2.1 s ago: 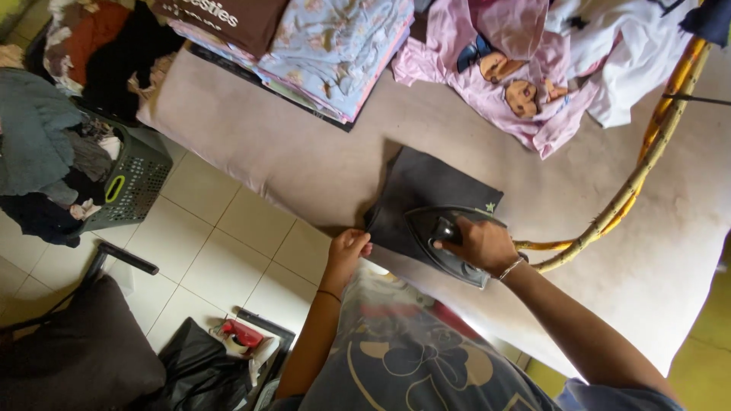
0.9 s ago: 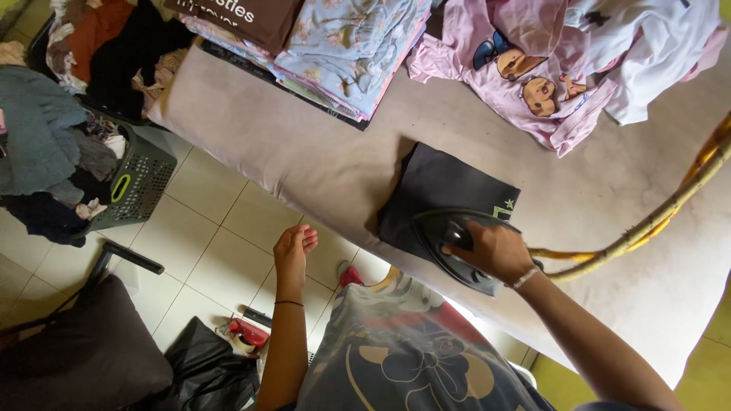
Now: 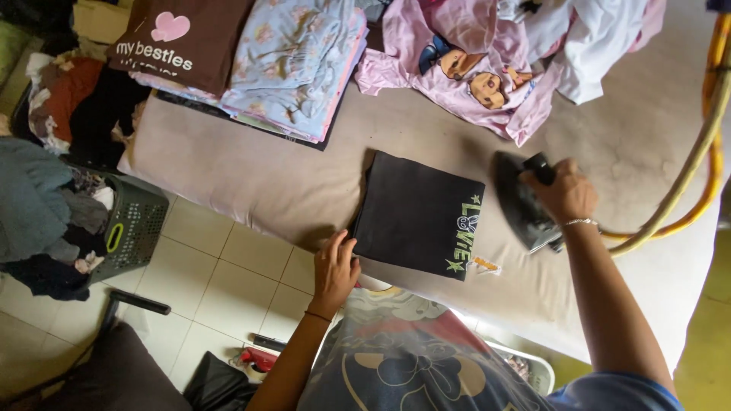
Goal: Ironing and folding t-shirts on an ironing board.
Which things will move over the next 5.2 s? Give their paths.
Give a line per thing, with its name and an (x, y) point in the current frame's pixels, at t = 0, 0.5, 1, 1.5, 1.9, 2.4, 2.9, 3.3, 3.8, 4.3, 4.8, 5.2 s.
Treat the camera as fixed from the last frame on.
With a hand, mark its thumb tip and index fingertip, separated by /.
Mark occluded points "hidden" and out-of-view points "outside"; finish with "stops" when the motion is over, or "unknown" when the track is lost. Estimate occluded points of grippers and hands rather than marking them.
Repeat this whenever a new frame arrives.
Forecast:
dark metal steam iron: (530, 203) (604, 165) (589, 161) (517, 203) (460, 198) (497, 205) (497, 251) (421, 248) (514, 225) (596, 134) stops
black printed t-shirt: (419, 215) (440, 212) (448, 218) (439, 221) (437, 217) (437, 217) (437, 217) (437, 217) (437, 217) (438, 235) outside (295, 21)
left hand: (353, 258)/(348, 239) (385, 217)/(387, 205) (397, 173)/(386, 158) (392, 181)/(387, 169) (378, 174)/(375, 171) (376, 245)/(366, 240) (361, 228)/(360, 220) (326, 235)/(325, 227) (365, 247)/(355, 238) (382, 251)/(365, 249) (245, 29)/outside outside
right hand: (517, 182)/(548, 177) (495, 265)/(498, 253) (563, 167)/(589, 135) (506, 185)/(530, 178) (440, 191)/(465, 178) (475, 196)/(498, 183) (480, 266)/(500, 246) (393, 264)/(417, 243) (505, 212)/(530, 201) (413, 179)/(415, 159) (455, 26)/outside outside

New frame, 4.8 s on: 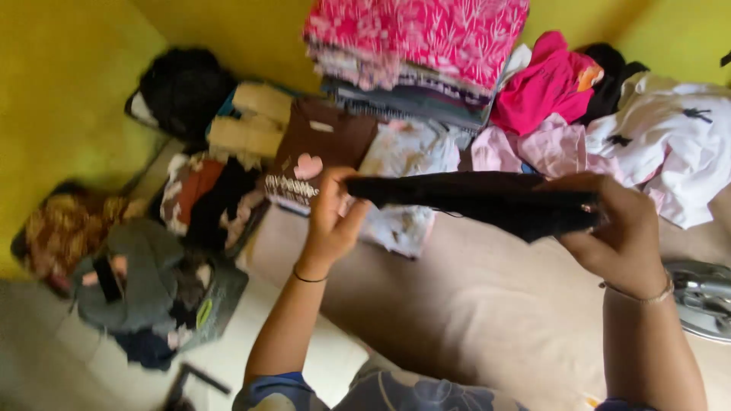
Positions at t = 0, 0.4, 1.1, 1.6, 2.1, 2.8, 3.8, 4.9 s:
dark metal steam iron: (699, 299) (699, 299) (699, 299) (699, 299) (699, 299) (696, 314) outside outside
black printed t-shirt: (474, 202) (395, 177) (401, 171) (409, 183) stops
black printed t-shirt: (605, 74) (605, 74) (605, 74) (603, 94) outside (503, 243) (511, 298) (712, 270)
left hand: (368, 202)/(359, 180) (378, 130)/(379, 120) (405, 188)/(407, 154) (440, 135)/(443, 110) (589, 99)/(592, 90) (438, 179)/(442, 174) (457, 272)/(474, 260) (609, 65)/(604, 73)
right hand: (555, 234)/(552, 199) (462, 156)/(460, 156) (560, 125)/(563, 124) (660, 78)/(660, 85) outside (642, 308)/(638, 284) (496, 371)/(517, 348) outside

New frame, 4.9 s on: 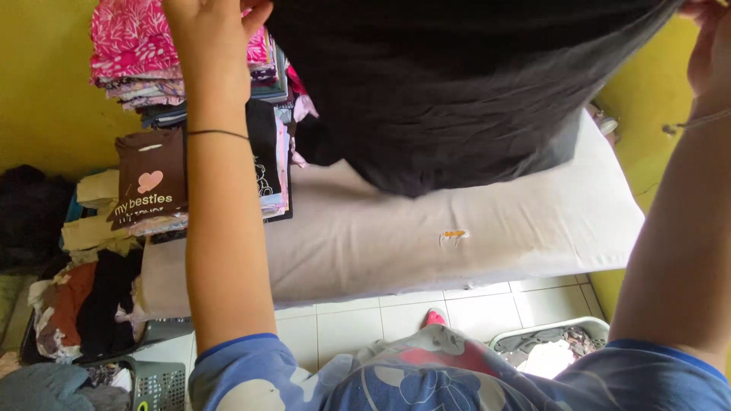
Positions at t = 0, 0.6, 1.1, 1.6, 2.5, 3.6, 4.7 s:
black printed t-shirt: (445, 91) (414, 130) (416, 54) (418, 199) (426, 217) (548, 199) (545, 202)
left hand: outside (220, 39)/(231, 44) (257, 123)/(269, 111) (337, 310)/(342, 303) (342, 223)/(346, 225) (472, 102)/(470, 93) (558, 167)/(558, 164)
right hand: (712, 11)/(686, 11) outside (632, 102)/(603, 87) (527, 300)/(516, 297) (509, 196)/(499, 203) (569, 339)/(555, 342) (592, 228)/(597, 239)

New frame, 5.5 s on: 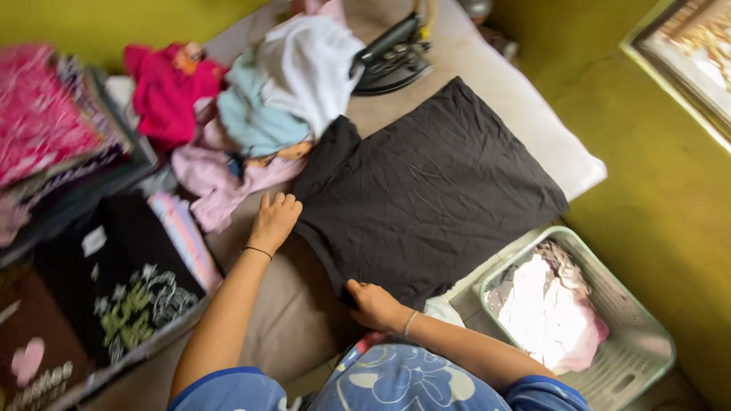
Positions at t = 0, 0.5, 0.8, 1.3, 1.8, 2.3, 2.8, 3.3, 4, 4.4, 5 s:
black printed t-shirt: (428, 194) (409, 215) (404, 214) (411, 226) (426, 228) (430, 215) (427, 230) (422, 215) (427, 222) (404, 209) (411, 212)
left hand: (293, 212)/(295, 214) (343, 324)/(342, 345) (330, 333)/(330, 338) (339, 254)/(306, 253) (297, 217)/(293, 223) (304, 177)/(298, 172) (339, 256)/(309, 240) (361, 344)/(359, 356) (418, 386)/(407, 380) (313, 289)/(298, 295) (343, 309)/(329, 311)
right hand: (351, 312)/(352, 292) (504, 206)/(538, 187) (523, 197)/(550, 193) (459, 167)/(474, 132) (449, 111)/(466, 106) (383, 221)/(367, 190) (466, 174)/(456, 142) (551, 215)/(578, 223) (578, 220)/(567, 212) (501, 154)/(506, 156) (539, 171)/(548, 179)

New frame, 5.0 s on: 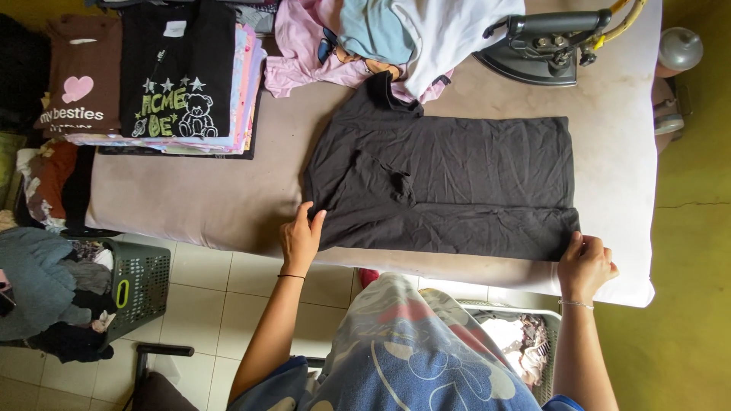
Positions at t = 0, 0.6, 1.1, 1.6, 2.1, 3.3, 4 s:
left hand: (324, 213)/(312, 206) (301, 246)/(293, 238) (300, 245)/(293, 234) (302, 242)/(296, 229) (328, 221)/(316, 211) (349, 199)/(349, 208) (336, 189)/(322, 178)
right hand: (578, 235)/(578, 248) (470, 207)/(476, 201) (360, 214)/(351, 196) (350, 245)/(341, 220) (372, 244)/(373, 216) (398, 222)/(395, 215) (456, 192)/(450, 173)

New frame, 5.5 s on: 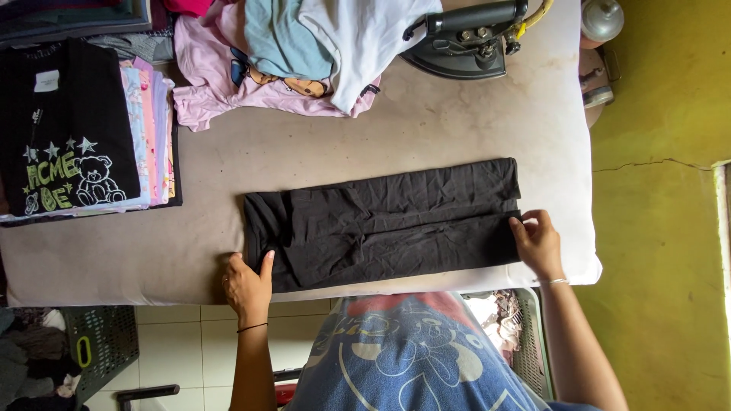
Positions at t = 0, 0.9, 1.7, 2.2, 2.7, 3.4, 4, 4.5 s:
black printed t-shirt: (383, 226) (382, 229) (393, 235) (379, 243) (379, 243) (381, 234) (397, 237) (401, 233)
left hand: (270, 253)/(237, 256) (294, 251)/(286, 249) (247, 204)/(243, 201) (243, 213)/(246, 204) (201, 224)/(201, 219) (256, 216)/(249, 215) (286, 225)/(277, 229) (262, 223)/(259, 224)
right hand: (508, 223)/(519, 224) (513, 217)/(510, 205) (506, 164)/(523, 171) (346, 208)/(337, 189) (343, 213)/(334, 191) (318, 210)/(298, 199) (292, 224)/(279, 215) (294, 235)/(268, 217)

